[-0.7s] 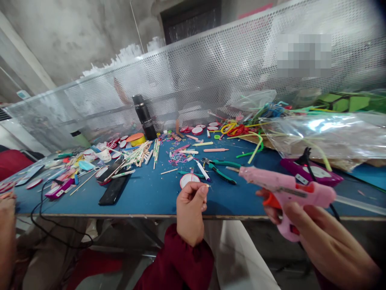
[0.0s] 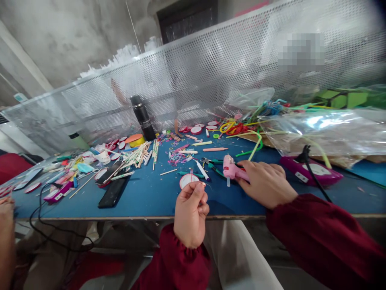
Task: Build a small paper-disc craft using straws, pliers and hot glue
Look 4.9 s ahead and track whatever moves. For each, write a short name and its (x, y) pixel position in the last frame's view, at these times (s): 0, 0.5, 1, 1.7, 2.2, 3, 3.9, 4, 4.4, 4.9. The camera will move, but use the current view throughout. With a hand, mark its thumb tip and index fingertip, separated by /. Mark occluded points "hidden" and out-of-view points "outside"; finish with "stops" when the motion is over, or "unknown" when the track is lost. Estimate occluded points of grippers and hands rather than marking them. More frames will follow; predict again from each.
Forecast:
pink hot glue gun: (235, 171) (237, 172) (260, 180) stops
tiny white bead on wire: (204, 184) (206, 186) (210, 190) (212, 191) (216, 188) (214, 187) (205, 175) (203, 173) (201, 170) (199, 167)
left hand: (205, 183)/(201, 187) (206, 184)/(202, 189) (210, 187)/(209, 195) (209, 190)/(209, 198) (193, 187)/(193, 189) (182, 178)/(180, 178) (183, 177)/(181, 181) (182, 176)/(181, 181) (183, 173)/(180, 177) (183, 175)/(179, 170)
right hand: (239, 175)/(240, 167) (239, 179)/(239, 172) (214, 190)/(211, 188) (213, 189)/(214, 192) (218, 188)/(220, 191) (216, 184)/(224, 185) (207, 169)/(207, 171) (205, 168)/(206, 169) (203, 166)/(204, 167) (203, 166)/(203, 167)

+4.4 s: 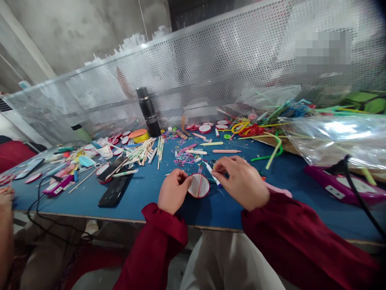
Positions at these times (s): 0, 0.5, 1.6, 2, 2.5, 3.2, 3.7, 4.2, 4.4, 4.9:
left hand: (191, 177)/(188, 180) (191, 178)/(187, 173) stops
right hand: (215, 170)/(216, 172) (215, 170)/(214, 171) (217, 169)/(219, 164) (217, 169)/(219, 163) (217, 169)/(218, 164) (216, 169)/(217, 164) (216, 169)/(216, 163) (217, 169)/(217, 162) (217, 169)/(217, 164) (216, 169)/(217, 166)

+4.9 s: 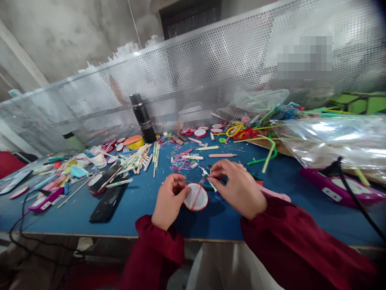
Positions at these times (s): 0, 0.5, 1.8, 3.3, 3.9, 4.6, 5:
white paper disc with red rim: (196, 197) (195, 196) (197, 196) (207, 199) stops
left hand: (191, 187)/(185, 180) (190, 186)/(185, 179) (192, 186)/(185, 180) (205, 196)/(205, 189) stops
right hand: (212, 176)/(213, 172) (212, 176)/(213, 172) (213, 173)/(213, 163) (213, 172)/(213, 164) (211, 173)/(211, 168) stops

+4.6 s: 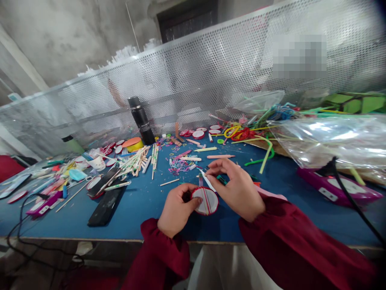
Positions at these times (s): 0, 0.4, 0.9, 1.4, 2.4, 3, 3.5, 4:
right hand: (210, 175)/(209, 167) (210, 175)/(210, 168) (211, 175)/(210, 169) (210, 176)/(209, 170) (211, 176)/(209, 179) (210, 176)/(207, 178) stops

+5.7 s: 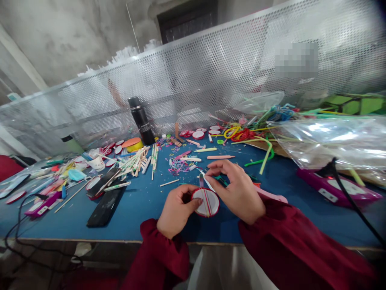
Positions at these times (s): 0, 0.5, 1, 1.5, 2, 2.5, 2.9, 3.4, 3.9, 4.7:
white paper disc with red rim: (206, 202) (206, 202) (207, 203) (207, 203) (207, 203) (207, 203) (207, 203) (207, 203) (206, 200) (205, 194)
left hand: (205, 199)/(203, 194) (206, 199)/(203, 194) (206, 200)/(203, 195) (206, 200)/(203, 195) (205, 200)/(203, 194) (206, 200)/(204, 194) (206, 200)/(204, 194) (206, 200)/(204, 195) (205, 198)/(202, 191) (205, 192)/(202, 185)
right hand: (209, 176)/(209, 168) (209, 174)/(210, 168) (209, 176)/(210, 173) (210, 176)/(211, 172) (209, 177)/(210, 171) (210, 176)/(212, 172) (210, 176)/(212, 172) (209, 176)/(212, 172) (210, 174)/(212, 170) (216, 182)/(216, 178)

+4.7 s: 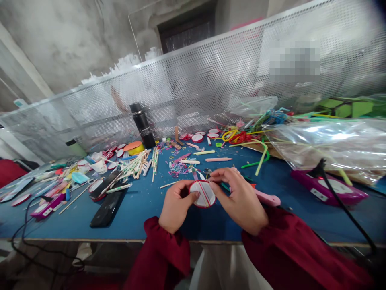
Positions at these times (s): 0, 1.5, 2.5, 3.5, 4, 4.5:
white paper disc with red rim: (203, 194) (210, 197) (216, 180) (200, 139) stops
left hand: (202, 192)/(199, 185) (207, 191)/(204, 181) (214, 183)/(211, 178) (202, 141)/(198, 138) unknown
right hand: (212, 182)/(212, 178) (210, 184)/(214, 175) (213, 173)/(220, 164) (249, 171)/(247, 162) (253, 177)/(253, 164) (251, 176)/(252, 164)

